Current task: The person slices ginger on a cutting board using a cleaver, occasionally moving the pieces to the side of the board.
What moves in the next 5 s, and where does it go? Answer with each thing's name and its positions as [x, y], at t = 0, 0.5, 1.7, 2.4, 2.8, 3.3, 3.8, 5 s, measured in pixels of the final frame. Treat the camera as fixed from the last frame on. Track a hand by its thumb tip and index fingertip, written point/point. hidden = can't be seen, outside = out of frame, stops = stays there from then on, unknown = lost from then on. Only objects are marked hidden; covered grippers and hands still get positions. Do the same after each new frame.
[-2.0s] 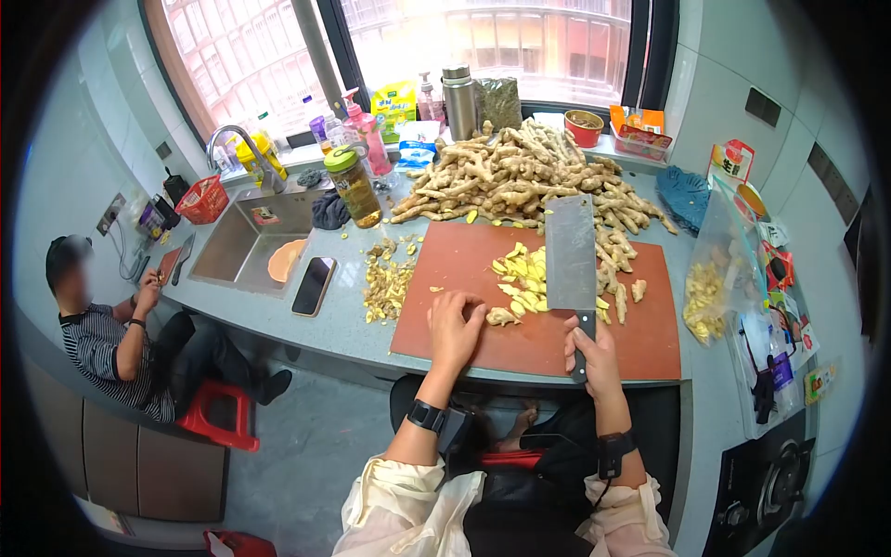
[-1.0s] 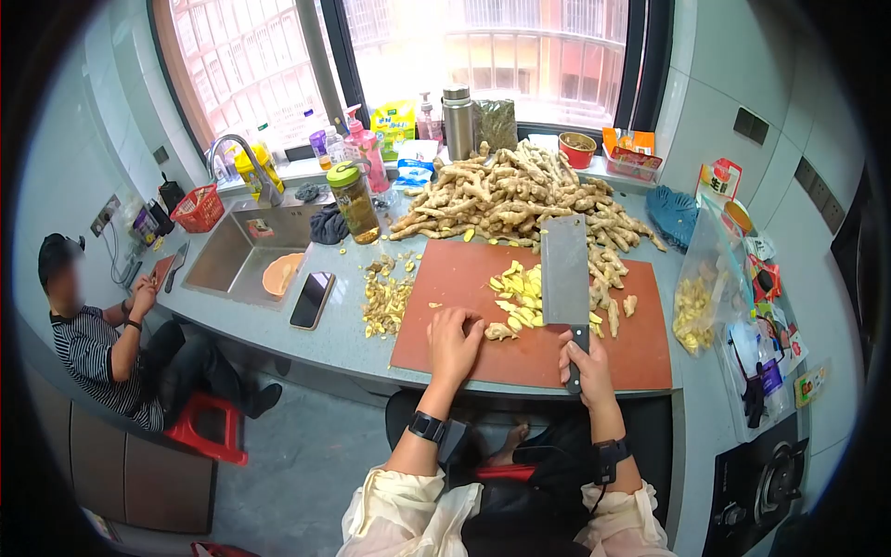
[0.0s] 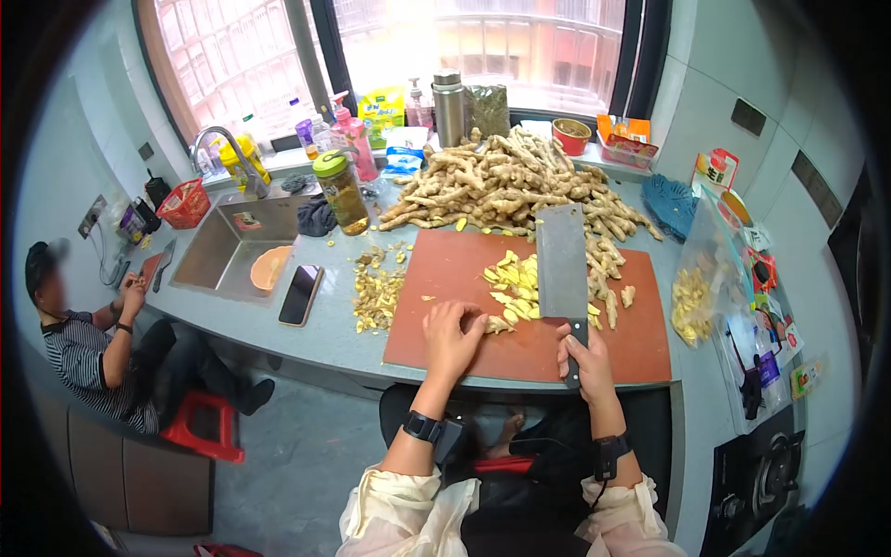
steel cleaver with black handle: [564, 278] [529, 298] [508, 312] [508, 311] [507, 311] [490, 305] [503, 311] [498, 305]
right hand: [567, 335]/[562, 331] [562, 350]/[558, 345] [547, 358]/[553, 352] [547, 363]/[556, 357] [545, 363]/[556, 356] [528, 353]/[539, 344] [542, 363]/[553, 356] [540, 359]/[549, 351]

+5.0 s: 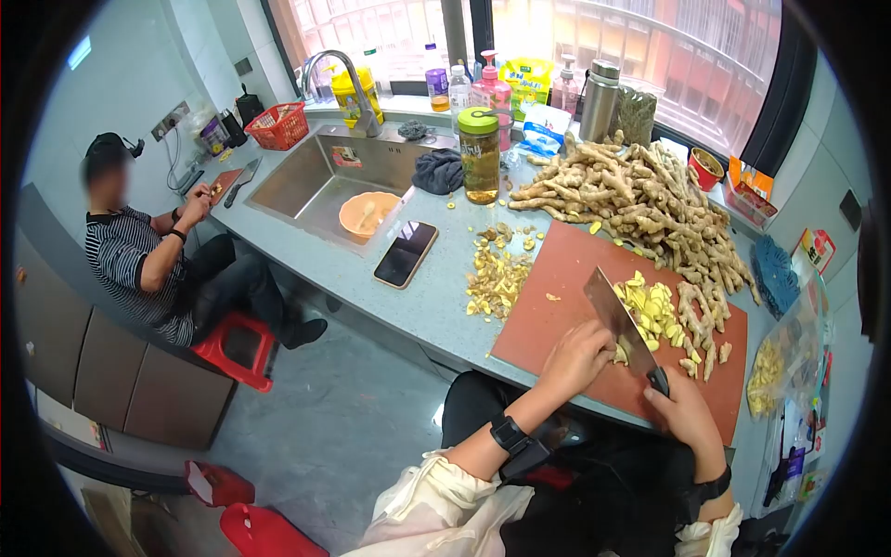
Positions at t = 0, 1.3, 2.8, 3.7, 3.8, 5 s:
steel cleaver with black handle: [625, 329] [647, 346] [633, 338] [636, 339] [644, 342] [629, 325]
right hand: [648, 395]/[656, 390] [667, 414]/[668, 409] [650, 402]/[664, 402] [654, 399]/[663, 399] [658, 404]/[664, 406] [647, 390]/[656, 389]

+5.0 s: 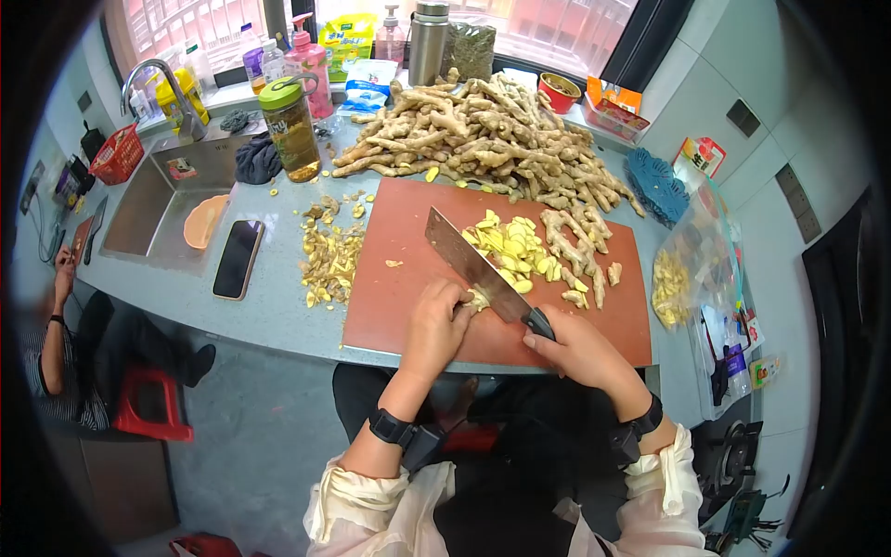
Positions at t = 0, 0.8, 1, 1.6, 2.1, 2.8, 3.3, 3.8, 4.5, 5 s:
steel cleaver with black handle: [486, 274] [502, 314] [497, 308] [509, 289] [544, 254] [554, 259] [558, 261] [561, 265] [560, 259] [559, 271]
right hand: [529, 341]/[540, 336] [537, 365]/[548, 350] [536, 364]/[547, 347] [549, 348]/[554, 342] [568, 321]/[563, 320] [562, 333]/[558, 320] [563, 328]/[557, 318] stops

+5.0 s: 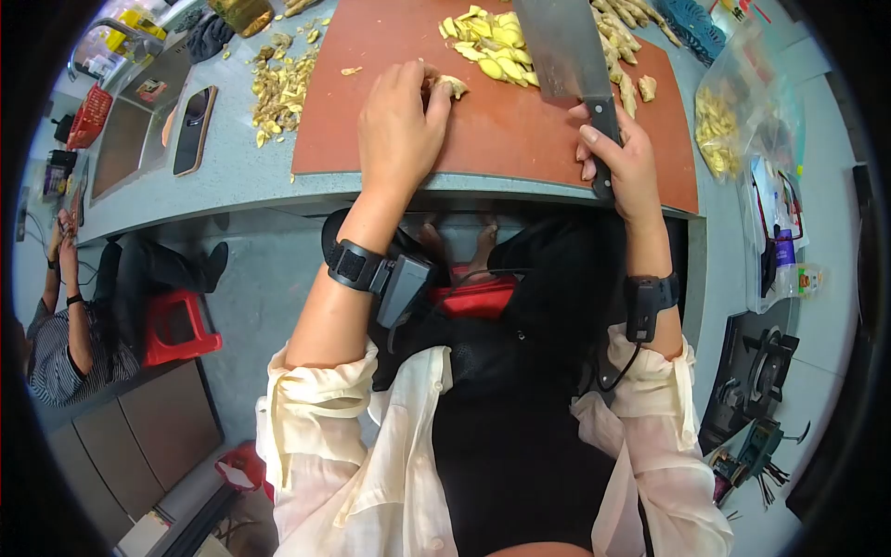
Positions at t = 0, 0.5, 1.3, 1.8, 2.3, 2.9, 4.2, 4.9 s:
steel cleaver with black handle: [568, 56] [566, 49] [530, 46] [470, 69] [479, 65] [479, 66] [473, 62] [447, 60]
right hand: [582, 127]/[573, 115] [580, 128]/[574, 115] [570, 143]/[560, 128] [546, 157]/[550, 141] [553, 155]/[559, 143] [556, 151]/[556, 140] [555, 144]/[553, 109] [532, 129]/[545, 106]

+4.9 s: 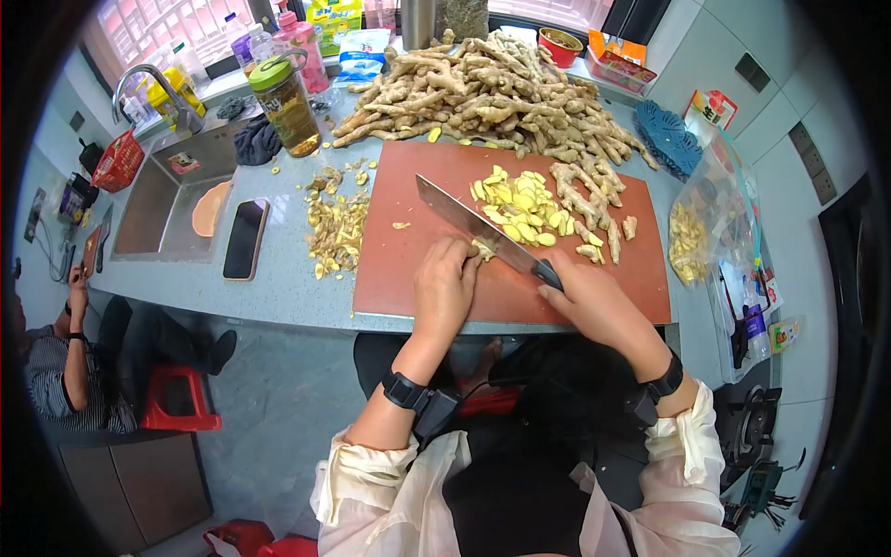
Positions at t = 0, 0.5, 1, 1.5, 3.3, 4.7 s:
steel cleaver with black handle: [484, 234] [503, 243] [477, 232] [462, 225] [498, 248] [463, 225]
right hand: [544, 291]/[554, 271] [557, 303]/[569, 284] [536, 289]/[546, 272] [514, 280]/[527, 263] [559, 305]/[573, 287] [521, 281]/[532, 265]

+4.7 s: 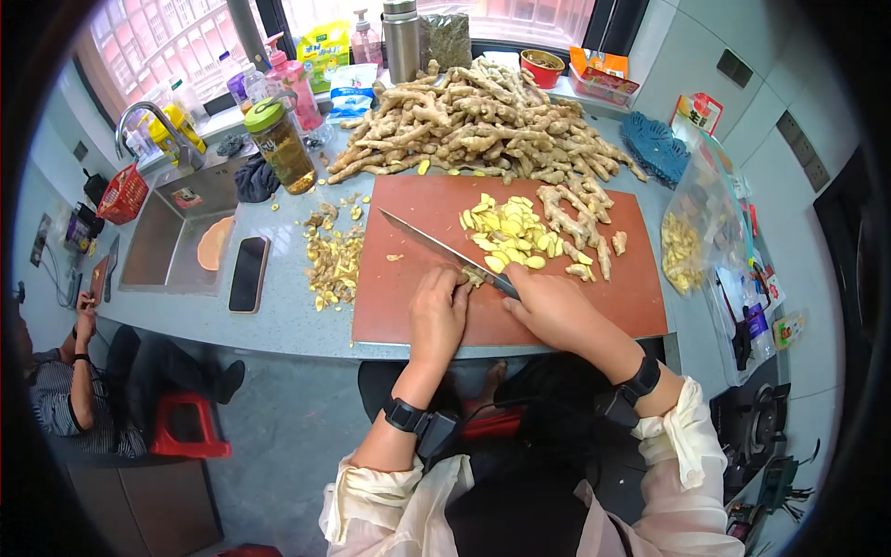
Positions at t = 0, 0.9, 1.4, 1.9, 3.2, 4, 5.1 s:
steel cleaver with black handle: [451, 255] [510, 281] [512, 268] [512, 270] [491, 274] [486, 276] [459, 266]
right hand: [510, 305]/[520, 288] [563, 332]/[571, 316] [564, 325]/[574, 308] [564, 326]/[572, 308] [551, 330]/[559, 309] [548, 329]/[559, 311] [518, 315]/[528, 296]

